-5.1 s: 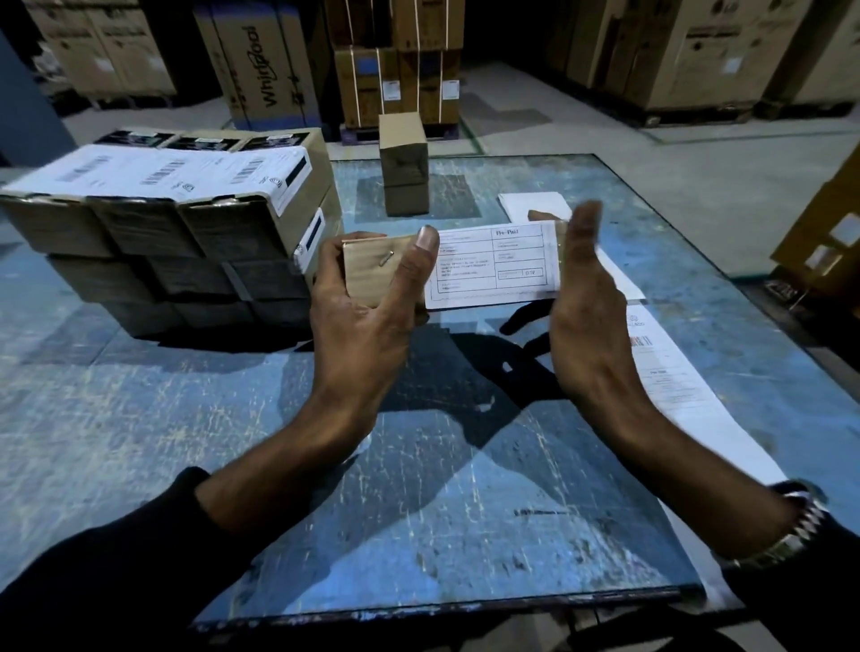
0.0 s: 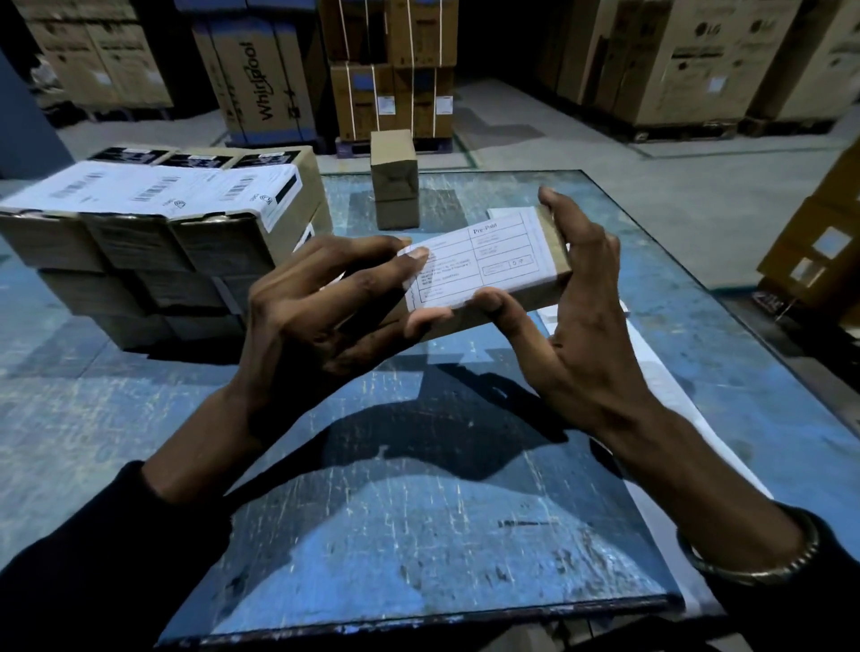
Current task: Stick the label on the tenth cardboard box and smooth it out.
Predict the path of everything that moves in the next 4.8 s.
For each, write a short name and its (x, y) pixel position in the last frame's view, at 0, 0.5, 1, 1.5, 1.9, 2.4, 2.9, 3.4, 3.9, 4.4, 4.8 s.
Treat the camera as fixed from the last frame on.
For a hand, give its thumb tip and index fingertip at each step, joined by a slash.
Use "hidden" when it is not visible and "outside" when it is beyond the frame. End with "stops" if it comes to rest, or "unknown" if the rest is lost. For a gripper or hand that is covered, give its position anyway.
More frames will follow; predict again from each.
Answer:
small cardboard box with white shipping label: hidden (446, 291) (452, 276) (447, 346) (449, 418) (443, 419) (440, 415) (437, 402) (451, 400) (443, 411) (459, 408)

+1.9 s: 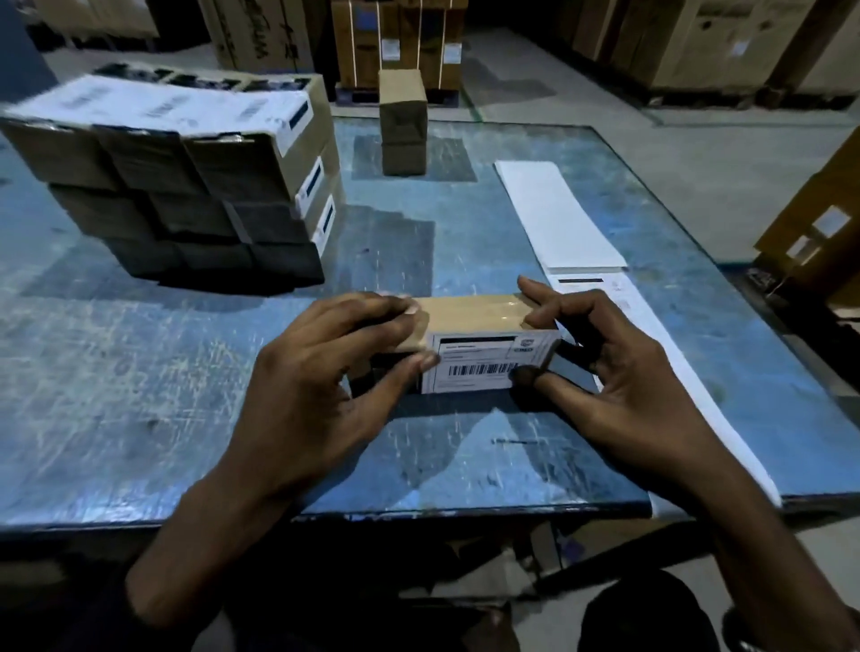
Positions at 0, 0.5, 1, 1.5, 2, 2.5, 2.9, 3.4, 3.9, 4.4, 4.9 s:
small cardboard box with white shipping label: (454, 343) (449, 340) (446, 337) (444, 327) (455, 328) (448, 335) (462, 336) (450, 341) (416, 312) (396, 258) (357, 234)
left hand: (419, 358)/(407, 315) (416, 354)/(408, 317) (420, 360)/(399, 307) (490, 378)/(492, 318) (470, 379)/(483, 297) (409, 358)/(407, 296) (410, 360)/(400, 295) (407, 355)/(399, 289) (418, 345)/(402, 281) (377, 316)/(365, 258) (337, 303)/(319, 240)
right hand: (525, 378)/(535, 330) (473, 400)/(478, 351) (486, 357)/(513, 314) (521, 367)/(528, 310) (516, 373)/(528, 310) (488, 388)/(464, 296) (534, 383)/(540, 292) (494, 357)/(485, 285) (444, 339)/(434, 346) (387, 317)/(410, 244) (358, 280)/(382, 207)

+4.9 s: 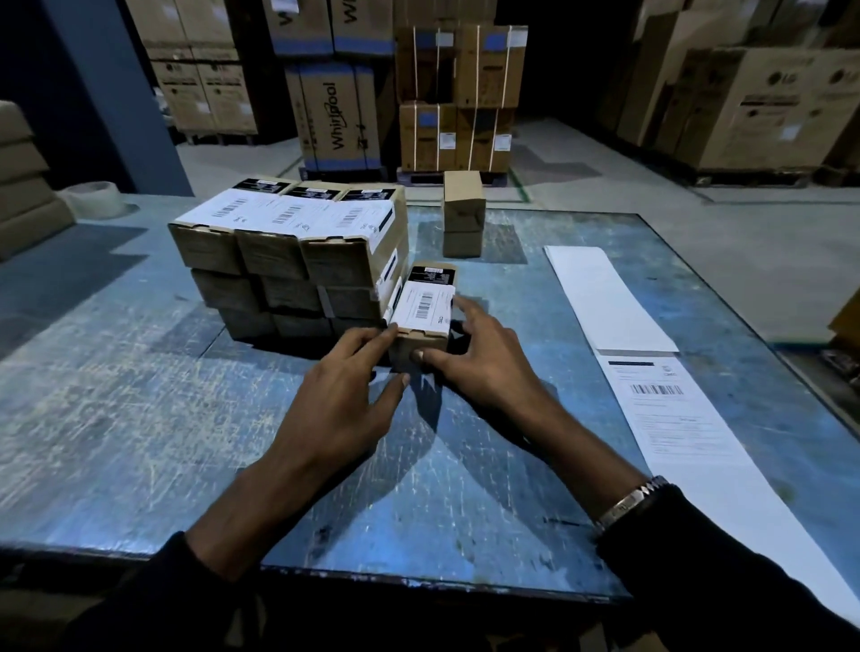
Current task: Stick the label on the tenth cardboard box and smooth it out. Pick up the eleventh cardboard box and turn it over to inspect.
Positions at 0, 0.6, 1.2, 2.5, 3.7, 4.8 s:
small cardboard box with black sticker: (464, 200) (464, 200) (464, 200) (573, 340) (551, 436) (492, 435)
left hand: (402, 374)/(391, 319) (418, 389)/(395, 326) (420, 410)/(427, 393) (479, 426)/(465, 333) (523, 469)/(515, 341) (593, 525)/(560, 460)
right hand: (422, 354)/(446, 291) (419, 346)/(439, 288) (485, 248)/(504, 239) (639, 296)/(606, 324) (571, 372)/(530, 382) (681, 438)/(670, 418)

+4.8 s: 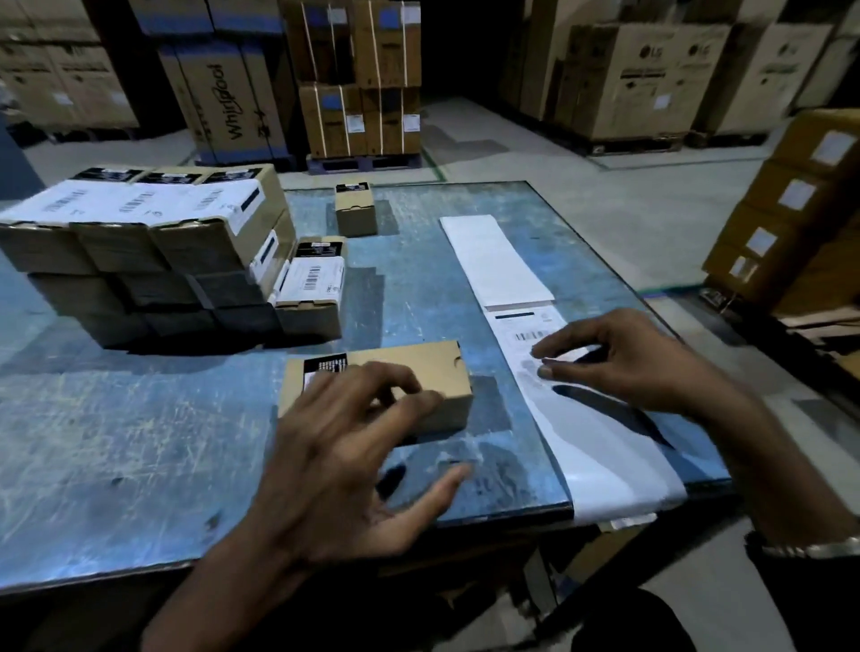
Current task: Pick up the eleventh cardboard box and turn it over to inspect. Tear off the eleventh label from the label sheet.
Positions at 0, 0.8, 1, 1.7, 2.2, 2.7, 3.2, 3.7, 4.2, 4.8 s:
white barcode shipping label: (542, 350) (542, 350) (542, 350) (574, 445) (571, 443) (561, 425) (561, 429) (573, 396) (575, 377) (588, 364)
long white label sheet strip: (531, 325) (548, 381) (551, 388) (550, 393) (550, 394) (546, 389) (544, 388) (539, 383) (542, 376) (549, 385)
left hand: (457, 453)/(429, 404) (559, 534)/(571, 530) (562, 539)/(570, 525) (567, 561)/(570, 529) (566, 557)/(570, 524) (562, 553)/(561, 536) (574, 531)/(573, 502) (598, 494)/(569, 508) (583, 467)/(567, 410) (581, 444)/(574, 433)
right hand: (546, 370)/(537, 355) (578, 516)/(560, 488) (583, 529)/(564, 498) (583, 535)/(562, 494) (571, 509)/(565, 501) (595, 425)/(598, 433) (590, 428)/(593, 438) (605, 356)/(604, 367) (613, 335)/(609, 342) (637, 317)/(633, 324)

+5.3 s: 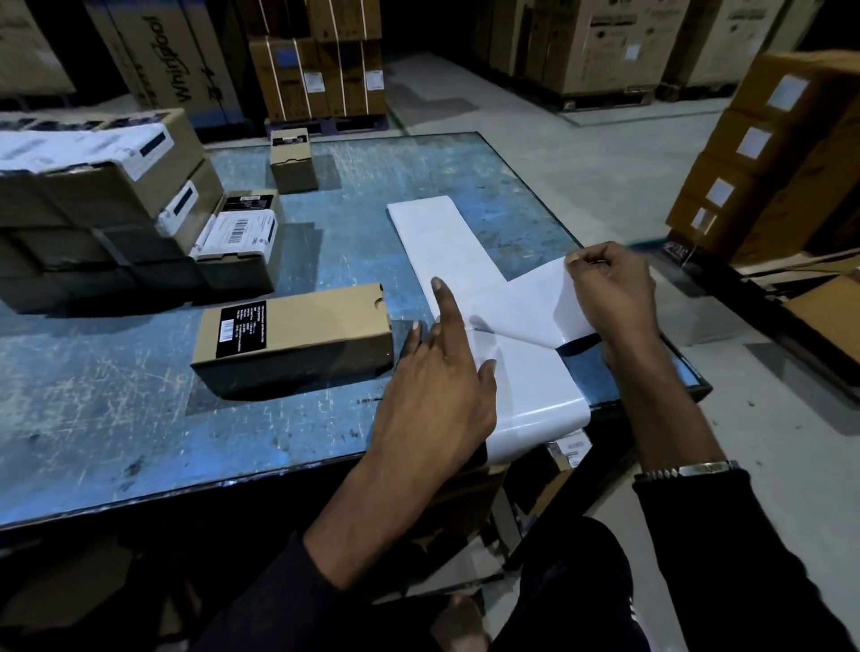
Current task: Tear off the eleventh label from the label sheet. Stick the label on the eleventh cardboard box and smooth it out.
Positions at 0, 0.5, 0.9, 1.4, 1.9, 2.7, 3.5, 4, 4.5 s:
white barcode shipping label: (540, 304) (589, 270) (596, 245) (392, 264) (321, 297) (333, 323) (329, 331) stops
left hand: (482, 358)/(426, 279) (486, 361)/(465, 317) (502, 344)/(495, 312) (314, 220)/(351, 261) (251, 218)/(269, 228) (274, 269)/(293, 270) (286, 280)/(296, 283) stops
right hand: (575, 258)/(570, 264) (668, 246)/(661, 246) (669, 211)/(663, 216) (462, 232)/(456, 225) (302, 405)/(363, 284) (379, 358)/(399, 328) (370, 357)/(387, 337) stops

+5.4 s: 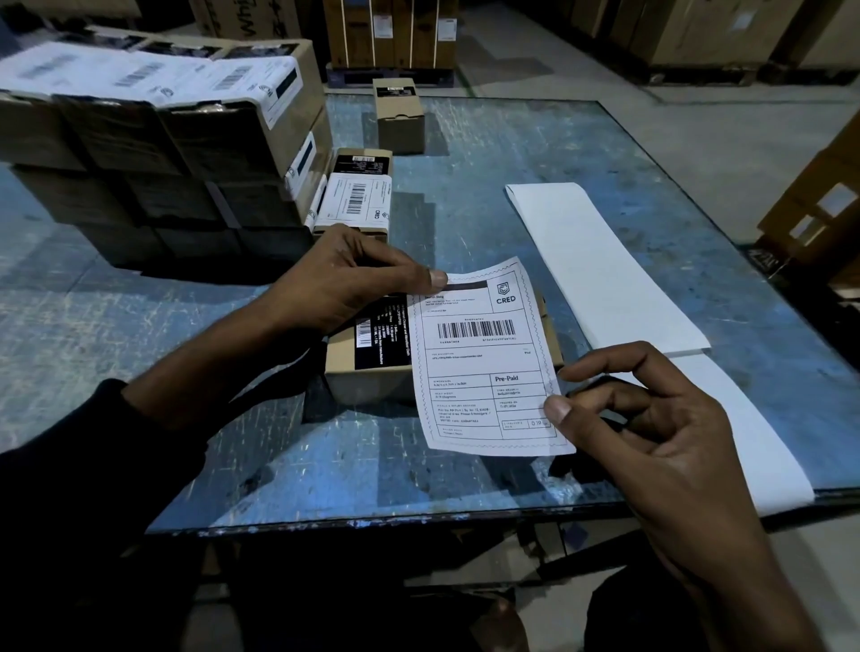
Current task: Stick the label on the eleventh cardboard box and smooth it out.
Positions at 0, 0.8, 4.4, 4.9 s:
white barcode shipping label: (484, 359) (486, 360) (476, 329) (470, 354)
right hand: (557, 405)/(569, 383) (554, 404)/(568, 384) (369, 386)/(394, 274) (463, 333)/(467, 279)

